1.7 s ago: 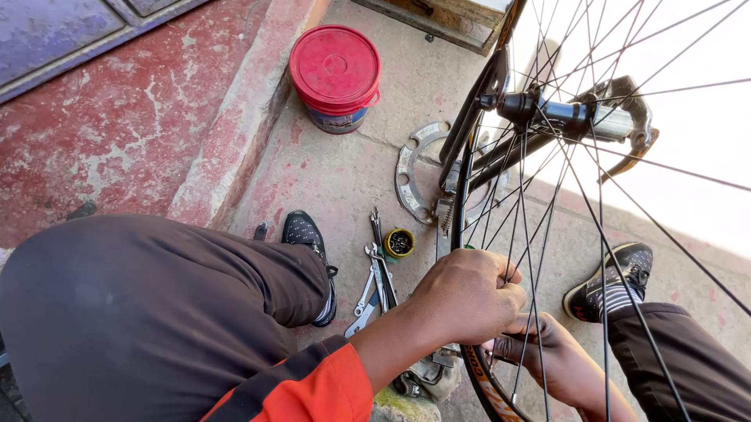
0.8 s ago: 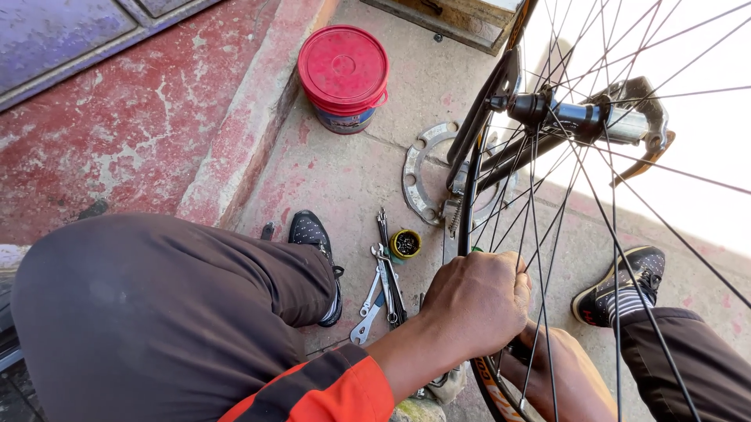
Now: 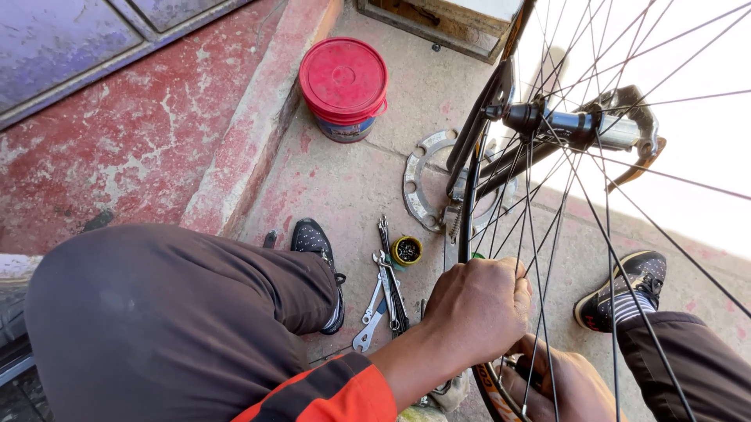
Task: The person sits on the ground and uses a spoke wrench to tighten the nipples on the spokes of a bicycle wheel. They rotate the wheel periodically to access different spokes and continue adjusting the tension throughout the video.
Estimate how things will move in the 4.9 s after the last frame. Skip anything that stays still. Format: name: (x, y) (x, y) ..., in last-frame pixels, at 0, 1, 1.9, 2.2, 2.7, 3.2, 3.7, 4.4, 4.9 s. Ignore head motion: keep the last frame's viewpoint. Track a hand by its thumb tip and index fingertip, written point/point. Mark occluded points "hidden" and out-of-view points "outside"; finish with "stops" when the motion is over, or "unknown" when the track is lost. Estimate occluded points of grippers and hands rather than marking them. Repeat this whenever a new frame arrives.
black and silver spoke wrench multi-tool: (526, 369) (536, 342) (512, 333) (512, 329) (525, 344) stops
left hand: (519, 281)/(514, 302) (528, 286)/(520, 312) (489, 276)/(481, 248) (488, 272)/(492, 282) (512, 291)/(516, 291) (511, 292)/(515, 292) (512, 291)/(515, 294) (512, 289)/(515, 295) (516, 292)/(516, 301)
right hand: (507, 377)/(500, 361) (527, 330)/(512, 326) (518, 335)/(505, 337) (516, 330)/(504, 321) (509, 353)/(498, 361) (498, 354)/(496, 360) (502, 352)/(500, 359) (504, 354)/(494, 345) (505, 352)/(496, 355)

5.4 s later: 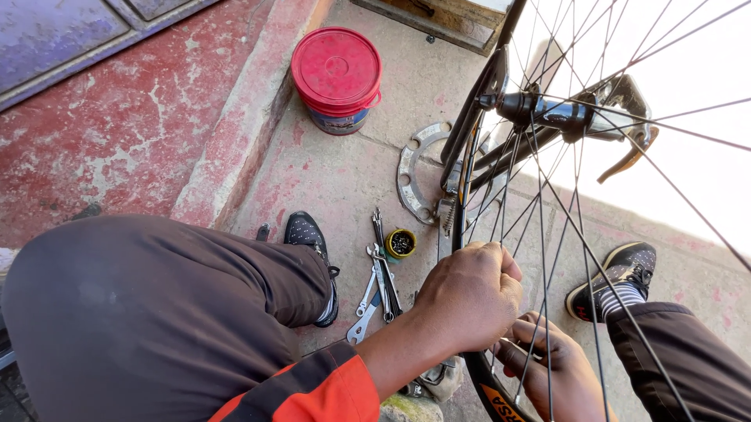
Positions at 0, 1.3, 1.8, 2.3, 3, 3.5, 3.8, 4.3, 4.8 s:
black and silver spoke wrench multi-tool: (516, 345) (524, 365) (526, 369) (537, 346) (518, 329) (519, 331) (508, 326) (513, 331) (513, 334)
left hand: (501, 282)/(507, 288) (506, 287)/(495, 296) (509, 281)/(504, 295) (509, 281)/(500, 293) (511, 362)/(464, 338) (462, 341)/(476, 346) (471, 347)/(475, 333) (456, 346)/(483, 349) (486, 349)/(483, 346)
right hand: (497, 348)/(491, 344) (505, 379)/(495, 355) (504, 386)/(508, 362) (534, 353)/(514, 333) (509, 347)/(491, 336) (490, 352)/(491, 351) (492, 352)/(491, 331) (499, 348)/(489, 339) (491, 350)/(496, 352)

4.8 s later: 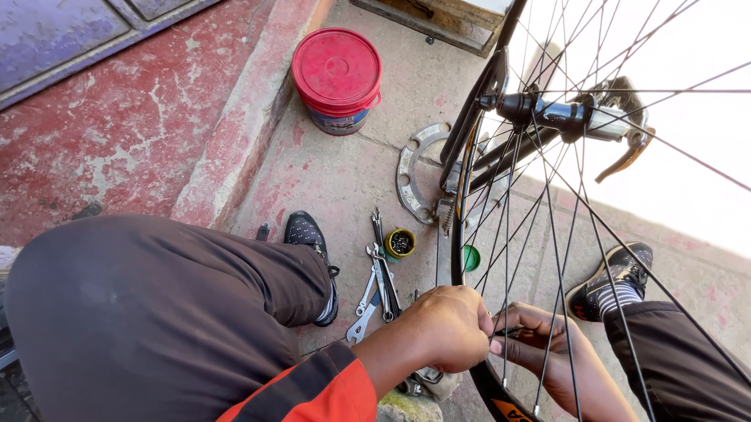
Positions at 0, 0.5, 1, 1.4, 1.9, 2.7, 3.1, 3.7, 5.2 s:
black and silver spoke wrench multi-tool: (512, 333) (506, 341) (504, 347) (497, 334) (493, 332) (491, 331) (492, 331) (493, 335) (510, 347)
left hand: (484, 348)/(481, 344) (469, 360)/(487, 351) (468, 379)/(483, 344) (466, 368)/(477, 332) (470, 369)/(476, 342) (466, 343)/(469, 355) (472, 349)/(468, 344) (489, 392)/(478, 337) (494, 390)/(474, 326)
right hand: (490, 349)/(494, 351) (491, 351)/(493, 352) (491, 359)/(493, 361) (484, 339)/(486, 347) (479, 335)/(475, 342) (480, 343)/(487, 344) (485, 344)/(480, 336) (478, 338)/(478, 344) (488, 358)/(472, 342)

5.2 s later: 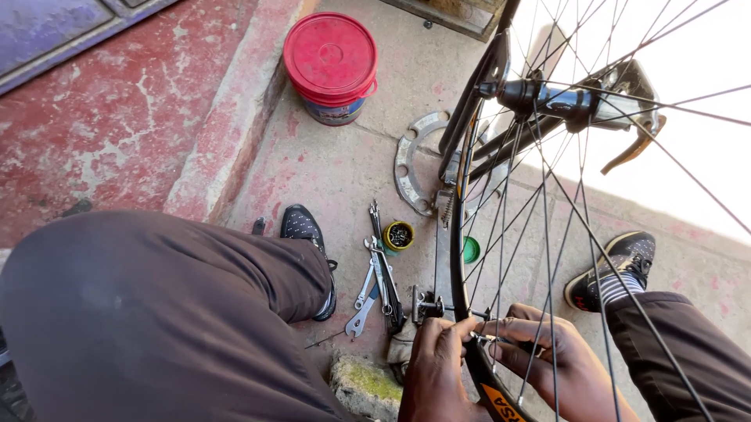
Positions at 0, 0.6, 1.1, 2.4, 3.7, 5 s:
black and silver spoke wrench multi-tool: (514, 343) (519, 354) (516, 352) (524, 370) (531, 359) (516, 347)
left hand: (498, 387)/(477, 323) (488, 381)/(475, 336) (498, 386)/(486, 361) (486, 373)/(479, 322) (502, 295)/(493, 296) (498, 297)/(489, 296)
right hand: (492, 355)/(476, 339) (504, 365)/(491, 340) (490, 359)/(486, 353) (511, 387)/(513, 374) (514, 376)/(515, 371) (504, 356)/(490, 346)

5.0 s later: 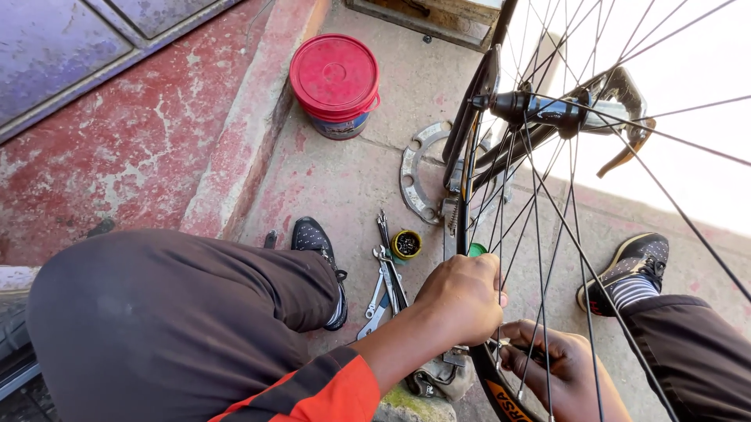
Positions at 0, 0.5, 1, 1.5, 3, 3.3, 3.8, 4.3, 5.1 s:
black and silver spoke wrench multi-tool: (519, 348) (530, 333) (532, 324) (524, 342) (528, 344) (530, 358) (534, 361) (532, 350) (515, 345)
left hand: (497, 298)/(488, 297) (497, 275)/(497, 284) (488, 274)/(491, 281) (488, 300)/(489, 305) (479, 327)/(472, 328) (482, 324)/(485, 322) (483, 326)/(485, 319) (479, 326)/(488, 317) (485, 295)/(493, 299)
right hand: (507, 357)/(493, 348) (524, 341)/(507, 323) (528, 322)/(518, 309) (510, 352)/(494, 341) (509, 355)/(492, 342) (514, 367)/(499, 354) (518, 377)/(522, 381) (515, 365)/(509, 347) (504, 345)/(508, 347)

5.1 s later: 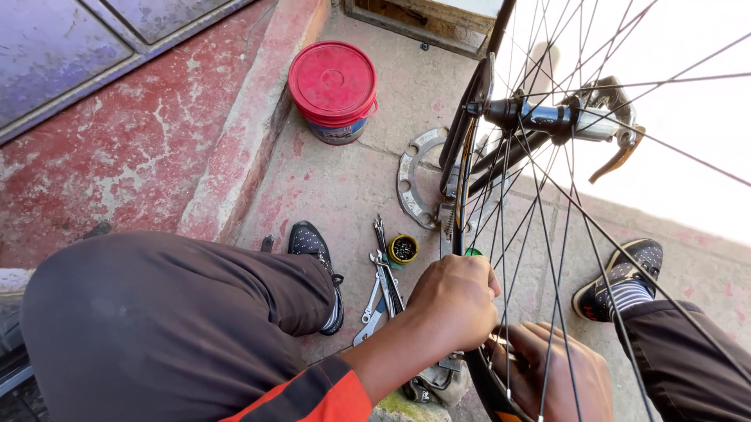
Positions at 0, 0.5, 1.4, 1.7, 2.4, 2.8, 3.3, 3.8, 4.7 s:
black and silver spoke wrench multi-tool: (510, 351) (516, 345) (518, 346) (508, 352) (526, 335) (529, 339) (531, 345) (522, 335) (522, 357)
left hand: (480, 300)/(488, 304) (475, 307)/(487, 302) (478, 308)/(491, 302) (474, 301)/(489, 302) (501, 303)/(483, 295) (500, 300)/(494, 295) (499, 301)/(496, 295) (509, 305)/(496, 287) (509, 306)/(493, 301)
right hand: (499, 351)/(504, 353) (493, 349)/(491, 356) (494, 353)/(485, 356) (497, 350)/(491, 346) (499, 343)/(490, 325) (505, 352)/(492, 334) (506, 351)/(498, 344) (504, 333)/(494, 331) (505, 344)/(489, 341)

